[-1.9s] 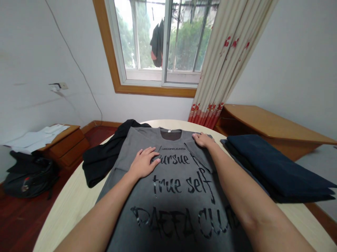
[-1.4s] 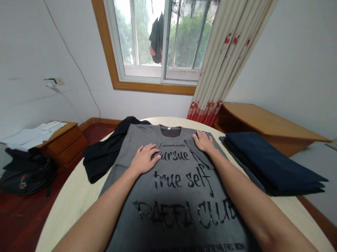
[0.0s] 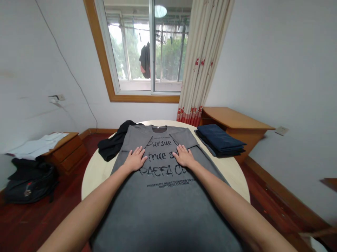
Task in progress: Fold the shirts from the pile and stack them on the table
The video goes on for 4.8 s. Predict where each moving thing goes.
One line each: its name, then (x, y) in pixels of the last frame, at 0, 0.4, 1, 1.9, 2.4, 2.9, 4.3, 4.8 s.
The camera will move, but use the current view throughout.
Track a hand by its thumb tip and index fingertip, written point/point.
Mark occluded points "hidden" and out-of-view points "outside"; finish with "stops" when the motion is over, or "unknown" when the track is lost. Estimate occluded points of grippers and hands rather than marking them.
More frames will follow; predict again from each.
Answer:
gray printed T-shirt: (166, 178) (166, 178) (161, 179) (165, 184) (166, 181) (167, 182) (176, 177) (173, 175)
left hand: (146, 156)/(146, 150) (128, 158)/(123, 153) (129, 144)/(124, 143) (154, 139)/(152, 139) (155, 134)/(151, 130) (154, 129)/(150, 127) (154, 149)/(154, 143) (154, 149)/(154, 143)
right hand: (173, 152)/(176, 147) (172, 158)/(174, 153) (176, 155)/(175, 153) (174, 159)/(173, 154) (173, 159)/(171, 154) (172, 158)/(170, 153) (188, 135)/(193, 136) unknown

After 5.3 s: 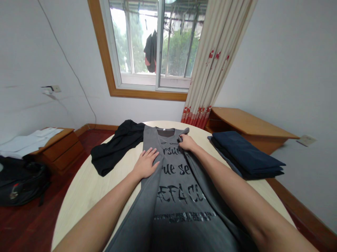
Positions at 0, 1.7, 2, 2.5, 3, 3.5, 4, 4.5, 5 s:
gray printed T-shirt: (176, 190) (175, 181) (174, 181) (173, 183) (174, 180) (174, 180) (176, 188) (179, 206) (191, 225)
left hand: (159, 162)/(160, 153) (159, 162)/(160, 153) (160, 162)/(159, 153) (159, 162)/(159, 153) (161, 157)/(159, 149) (161, 151)/(160, 143) (157, 159)/(156, 156) (142, 228)/(139, 217) outside
right hand: (180, 144)/(178, 139) (184, 129)/(184, 129) (184, 128)/(184, 127) (171, 137)/(175, 132) (174, 134)/(176, 130) (177, 129)/(180, 128) (188, 160)/(187, 151) (215, 226)/(207, 203) outside

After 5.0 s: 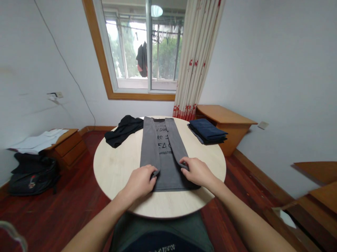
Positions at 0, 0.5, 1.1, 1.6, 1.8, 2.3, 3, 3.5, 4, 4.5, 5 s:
gray printed T-shirt: (164, 150) (164, 151) (164, 153) (164, 152) (164, 152) (165, 151) (165, 157) (168, 146) (164, 148) (164, 150) (166, 168)
left hand: (154, 178)/(156, 174) (141, 187)/(145, 182) (150, 174)/(148, 178) (154, 175)/(156, 164) (153, 184)/(157, 173) (141, 162)/(146, 156) (141, 166)/(148, 166) (142, 134)/(144, 135) (147, 146)/(142, 143) (142, 167)/(141, 162) (146, 147)/(142, 149)
right hand: (183, 170)/(179, 166) (190, 192)/(184, 181) (187, 179)/(187, 177) (176, 163)/(174, 155) (179, 172)/(175, 162) (188, 154)/(182, 150) (187, 165)/(185, 166) (191, 134)/(192, 140) (180, 146)/(185, 148) (188, 166)/(193, 162) (182, 148)/(186, 149)

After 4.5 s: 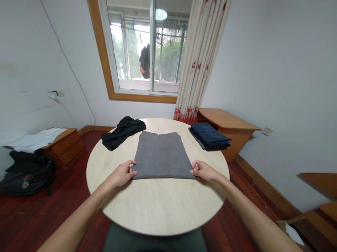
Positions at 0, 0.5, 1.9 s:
gray printed T-shirt: (163, 155) (165, 174) (164, 171)
left hand: (138, 172)/(137, 166) (143, 151)/(140, 152) (144, 139)/(139, 140)
right hand: (188, 173)/(193, 169) (182, 153)/(187, 155) (180, 137)/(184, 138)

